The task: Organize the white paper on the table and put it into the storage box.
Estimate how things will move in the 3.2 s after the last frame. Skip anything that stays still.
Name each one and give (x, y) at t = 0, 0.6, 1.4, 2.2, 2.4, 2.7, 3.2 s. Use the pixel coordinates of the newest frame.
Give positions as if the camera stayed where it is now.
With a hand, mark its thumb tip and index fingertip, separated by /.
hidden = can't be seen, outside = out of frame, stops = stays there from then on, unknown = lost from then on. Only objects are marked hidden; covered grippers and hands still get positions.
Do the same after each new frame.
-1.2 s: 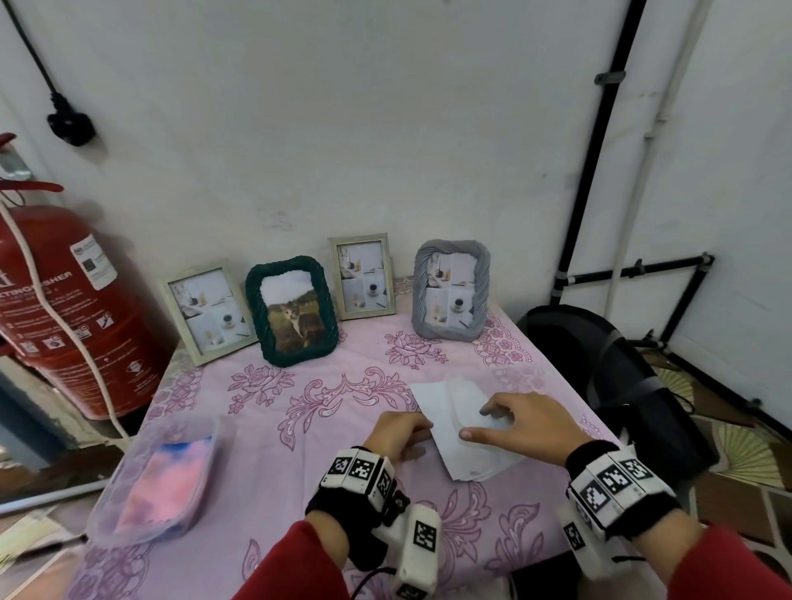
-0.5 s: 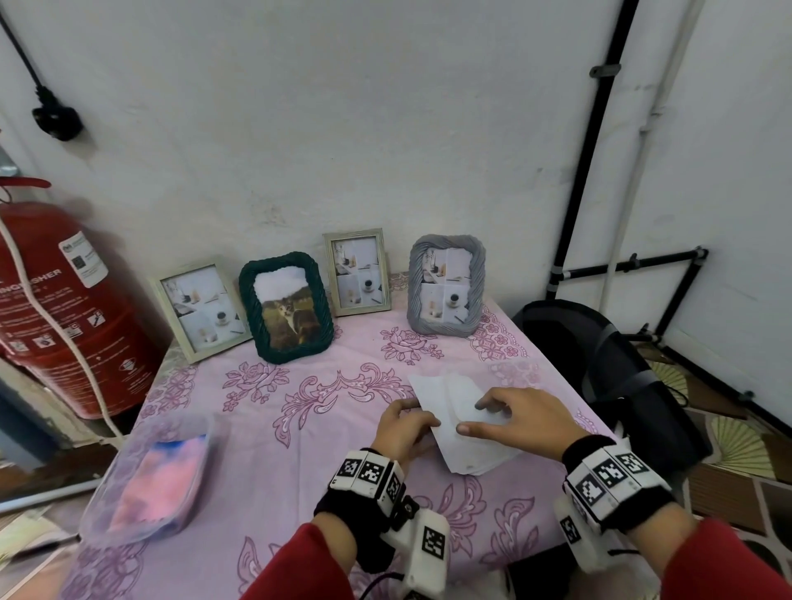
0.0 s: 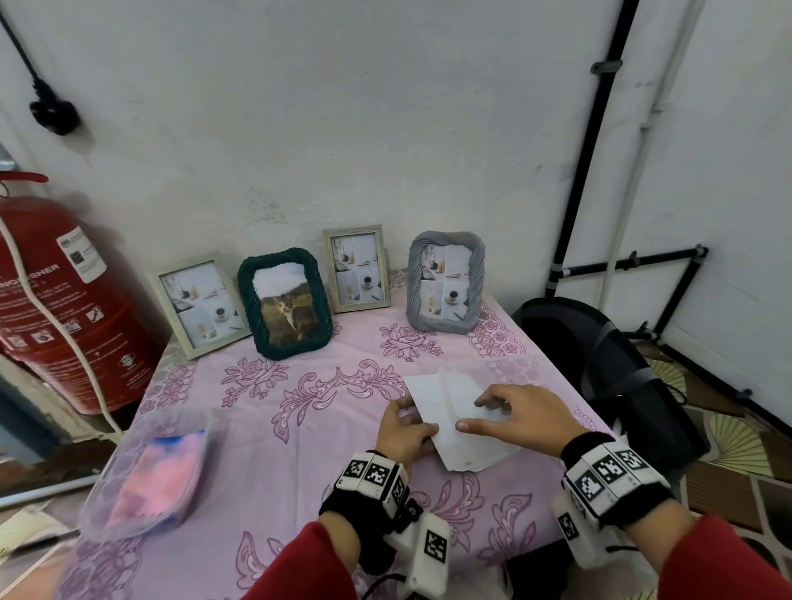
stack of white paper sheets: (457, 421) (403, 415) (367, 394) (361, 387) (373, 357) (436, 332) (492, 371)
left hand: (434, 430)/(422, 403) (366, 429)/(360, 395) (331, 420)/(327, 376) (326, 409)/(317, 371) (341, 381)/(331, 344) (397, 352)/(396, 326) (462, 387)/(455, 358)
right hand: (459, 421)/(473, 406) (458, 432)/(472, 408) (401, 395)/(401, 371) (400, 394)/(390, 369) (414, 365)/(411, 331) (476, 341)/(473, 309) (529, 379)/(523, 351)

